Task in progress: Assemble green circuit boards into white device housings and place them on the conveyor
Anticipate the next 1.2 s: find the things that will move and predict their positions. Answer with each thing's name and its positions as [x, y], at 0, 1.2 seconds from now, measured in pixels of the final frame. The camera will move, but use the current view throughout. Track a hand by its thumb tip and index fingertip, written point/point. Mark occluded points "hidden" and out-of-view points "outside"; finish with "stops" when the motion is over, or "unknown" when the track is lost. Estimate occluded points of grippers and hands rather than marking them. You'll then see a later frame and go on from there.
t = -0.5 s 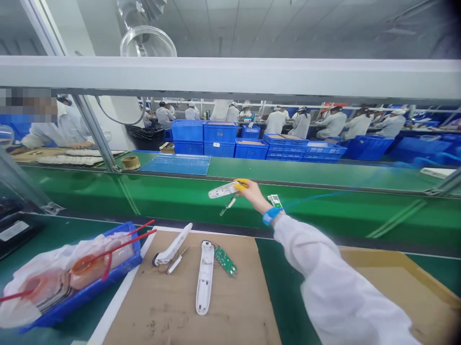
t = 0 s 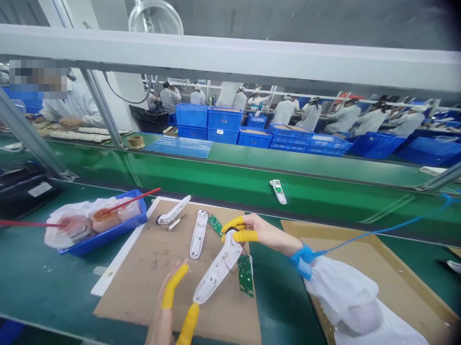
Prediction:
white housing with wired green circuit board: [218, 269] [199, 305]
left hand: [186, 307]/[182, 274] [201, 281]/[206, 299]
right hand: [231, 243]/[222, 235] [225, 295]/[220, 304]

